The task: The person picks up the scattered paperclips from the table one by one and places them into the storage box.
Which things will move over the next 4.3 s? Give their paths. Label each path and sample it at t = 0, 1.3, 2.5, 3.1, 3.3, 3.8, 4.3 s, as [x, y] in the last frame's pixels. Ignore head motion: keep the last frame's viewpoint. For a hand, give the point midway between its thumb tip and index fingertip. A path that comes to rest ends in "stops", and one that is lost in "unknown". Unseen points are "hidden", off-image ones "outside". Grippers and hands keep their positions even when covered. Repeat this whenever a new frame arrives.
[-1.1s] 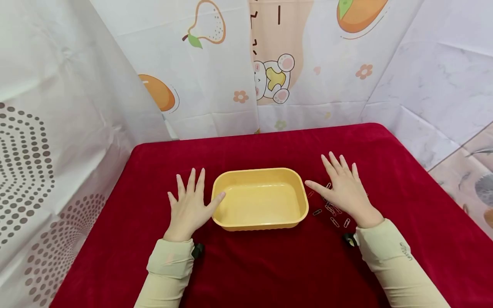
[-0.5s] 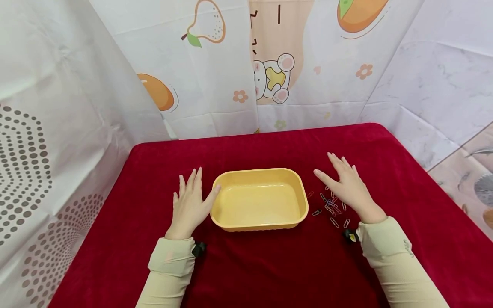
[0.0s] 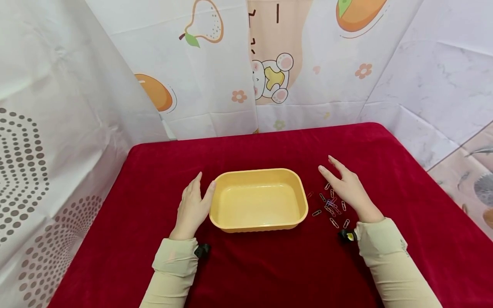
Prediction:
left hand: [204, 177] [210, 186] stops
right hand: [325, 161] [330, 167] [326, 182] [327, 188] [327, 189] [327, 191] [327, 186]

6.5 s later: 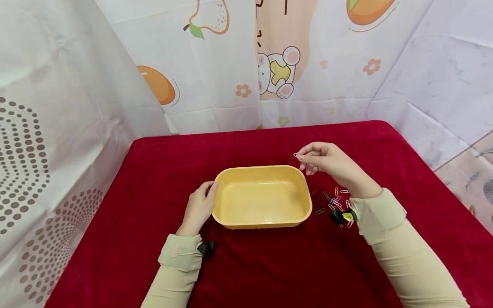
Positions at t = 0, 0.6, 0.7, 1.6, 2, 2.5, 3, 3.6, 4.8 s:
white paperclip: [297, 155] [274, 155] [270, 156] [251, 171] [249, 174] [249, 175] [251, 194] stops
right hand: [297, 159] [274, 158] [270, 159] [251, 172] [248, 176] [248, 178] [248, 177] [257, 161] [299, 156]

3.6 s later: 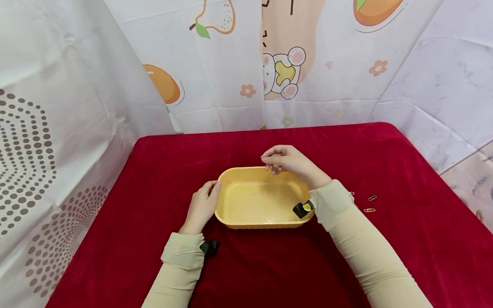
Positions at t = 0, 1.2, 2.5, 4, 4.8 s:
right hand: [261, 161] [303, 157] [318, 172] [316, 195] [318, 197]

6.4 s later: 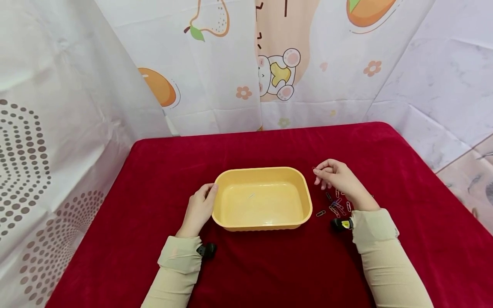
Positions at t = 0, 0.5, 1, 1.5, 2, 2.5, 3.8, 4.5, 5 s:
red paperclip: [313, 169] [307, 162] [300, 157] [288, 155] [274, 160] [267, 165] [269, 186] stops
right hand: [315, 172] [309, 165] [302, 159] [290, 158] [276, 162] [268, 166] [264, 177] [270, 153] [289, 148]

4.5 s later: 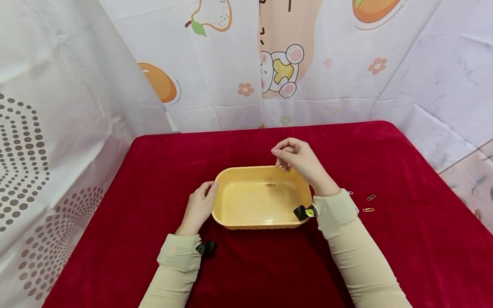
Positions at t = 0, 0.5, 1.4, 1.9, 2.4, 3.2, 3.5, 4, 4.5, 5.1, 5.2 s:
right hand: [272, 151] [291, 147] [309, 167] [318, 178] [325, 186] [328, 192] [328, 196] stops

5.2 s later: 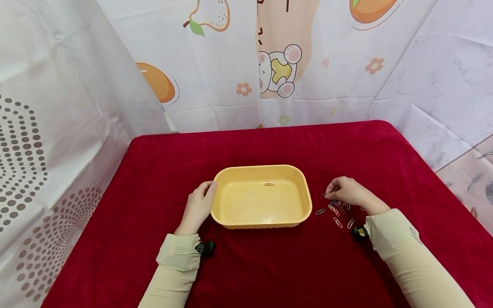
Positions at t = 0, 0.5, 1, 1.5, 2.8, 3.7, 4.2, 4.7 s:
dark green paperclip: [324, 195] [322, 190] [320, 183] [313, 174] [275, 168] [260, 178] [260, 182] [261, 184]
right hand: [326, 199] [324, 191] [319, 182] [313, 172] [273, 164] [258, 175] [258, 180] [258, 182]

